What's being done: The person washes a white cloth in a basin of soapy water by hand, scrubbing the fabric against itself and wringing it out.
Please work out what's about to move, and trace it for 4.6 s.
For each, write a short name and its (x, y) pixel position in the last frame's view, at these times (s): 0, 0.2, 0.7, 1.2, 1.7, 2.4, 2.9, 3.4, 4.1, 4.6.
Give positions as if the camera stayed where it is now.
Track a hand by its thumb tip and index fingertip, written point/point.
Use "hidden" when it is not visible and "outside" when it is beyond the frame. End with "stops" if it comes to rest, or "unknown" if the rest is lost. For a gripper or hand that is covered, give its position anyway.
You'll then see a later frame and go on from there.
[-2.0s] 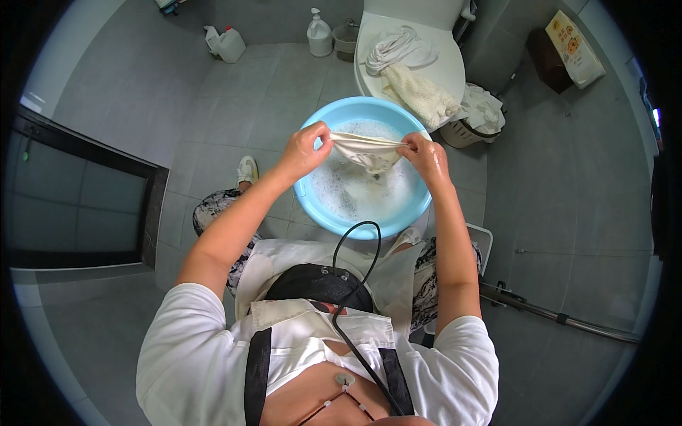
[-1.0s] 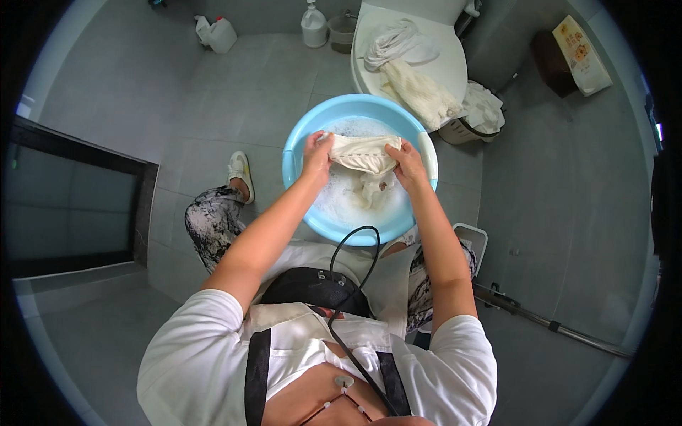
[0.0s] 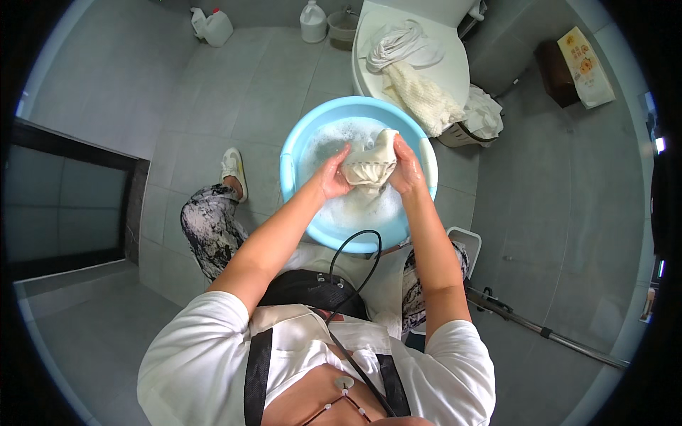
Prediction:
white cloth: (370, 166) (371, 160) (367, 160) (364, 172) (366, 176) (369, 179) (358, 161) (361, 187) (365, 164) (355, 170)
left hand: (346, 144)/(362, 151) (347, 149)/(361, 146) (339, 138)/(349, 142) (356, 134)/(362, 148) (361, 138)/(368, 147) (363, 143)/(369, 150) (326, 130)/(333, 135) (332, 152)/(336, 158) (354, 134)/(364, 141) (356, 135)/(361, 145)
right hand: (396, 137)/(384, 134) (405, 133)/(392, 131) (391, 135)/(397, 133) (370, 145)/(371, 143) (377, 140)/(375, 138) (384, 139)/(384, 135) (387, 142)/(388, 136) (377, 159)/(378, 161) (368, 139)/(372, 149) (368, 145)/(370, 141)

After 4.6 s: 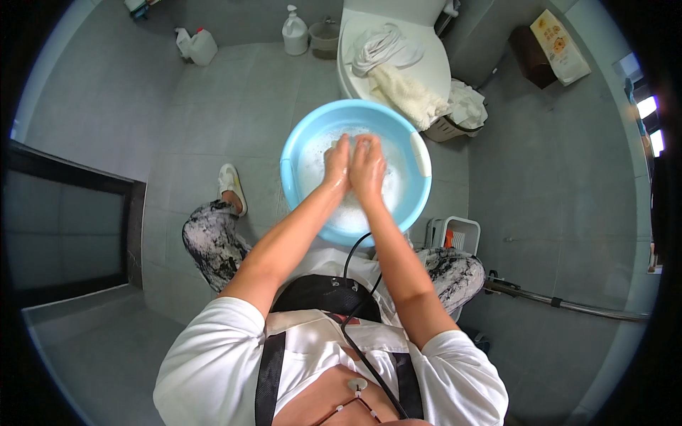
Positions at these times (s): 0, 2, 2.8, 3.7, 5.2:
white cloth: (352, 170) (354, 190) (365, 165) (364, 168) (374, 174)
left hand: (349, 136)/(355, 146) (334, 163)/(329, 160) (354, 137)/(368, 144) (336, 143)/(349, 148) (374, 153)/(380, 155)
right hand: (363, 144)/(363, 141) (379, 165)/(382, 167) (363, 149)/(371, 146) (388, 144)/(386, 147) (376, 137)/(381, 136)

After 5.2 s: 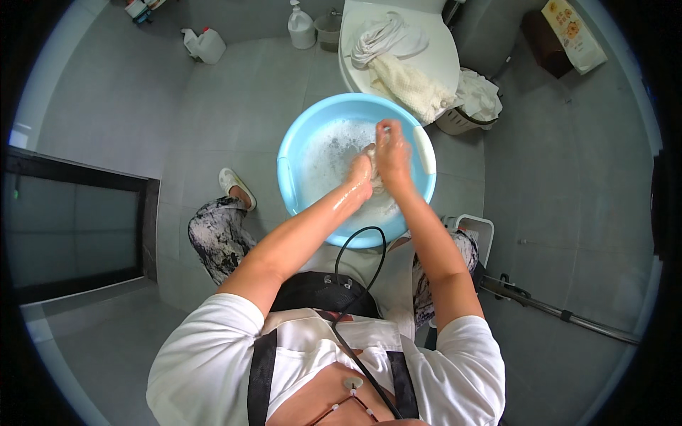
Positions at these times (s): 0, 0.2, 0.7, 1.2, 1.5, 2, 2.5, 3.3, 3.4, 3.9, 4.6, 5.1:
white cloth: (375, 170) (371, 168) (359, 171) (358, 158) (351, 164) (360, 185) (355, 170) (352, 154) (356, 153) (362, 166) (361, 170) (361, 179)
left hand: (375, 148)/(383, 150) (355, 140)/(366, 144) (348, 169)/(341, 149) (338, 138)/(346, 135) (342, 127)/(358, 139) (351, 135)/(361, 142) (339, 146)/(343, 149) (346, 128)/(355, 139) (350, 129)/(361, 141) (346, 136)/(353, 142) (344, 150)/(349, 152) (359, 137)/(366, 139)
right hand: (375, 132)/(380, 130) (385, 133)/(386, 137) (367, 171)/(369, 152) (370, 142)/(371, 136) (340, 161)/(347, 154) (356, 138)/(360, 138) (362, 155)/(375, 147) (335, 169)/(341, 164) (340, 166)/(347, 164) (372, 136)/(376, 144) (368, 146)/(367, 139) (360, 148)/(366, 146)

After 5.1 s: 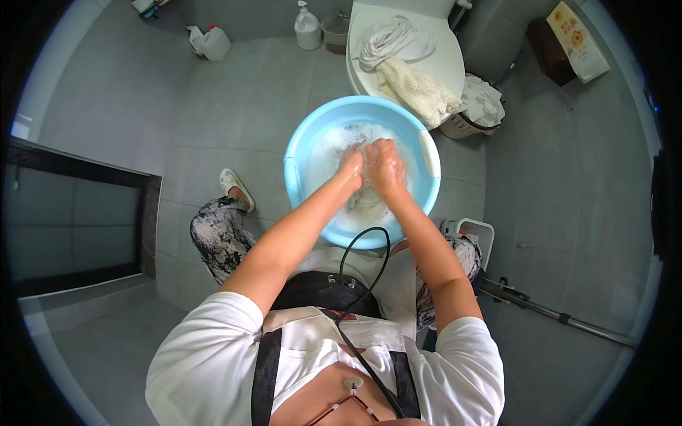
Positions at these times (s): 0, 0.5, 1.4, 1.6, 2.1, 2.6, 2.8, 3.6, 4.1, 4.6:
white cloth: (367, 181) (369, 165) (363, 188) (369, 172) (372, 173) (367, 163) (374, 179) (371, 169) (371, 172) (375, 168)
left hand: (366, 140)/(372, 142) (356, 148)/(359, 140) (343, 158)/(333, 153) (342, 144)/(342, 143) (348, 141)/(363, 144) (360, 138)/(370, 150) (362, 145)/(372, 158) (350, 151)/(351, 156) (353, 147)/(364, 148) (368, 139)/(377, 148)
right hand: (367, 151)/(373, 148) (392, 159)/(395, 139) (376, 165)/(388, 162) (389, 143)/(380, 144) (386, 149)/(384, 153) (373, 150)/(377, 146) (380, 144)/(383, 141) (387, 155)/(392, 159) (381, 154)/(382, 151) (379, 147)/(388, 147)

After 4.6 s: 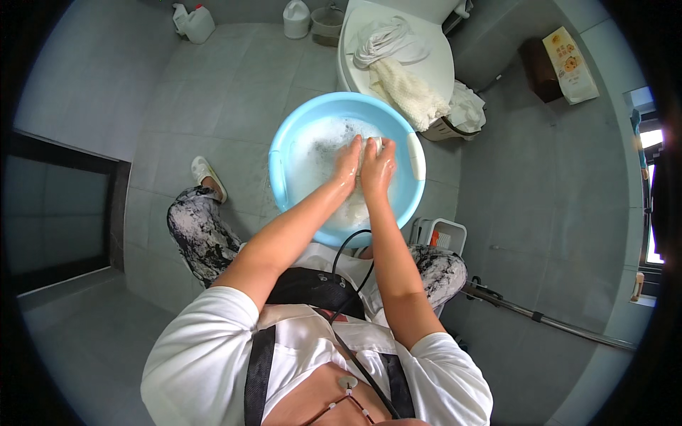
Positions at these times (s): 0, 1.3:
white cloth: (361, 165) (350, 181)
left hand: (357, 136)/(364, 145) (329, 154)/(329, 155)
right hand: (368, 144)/(376, 146) (364, 160)/(374, 161)

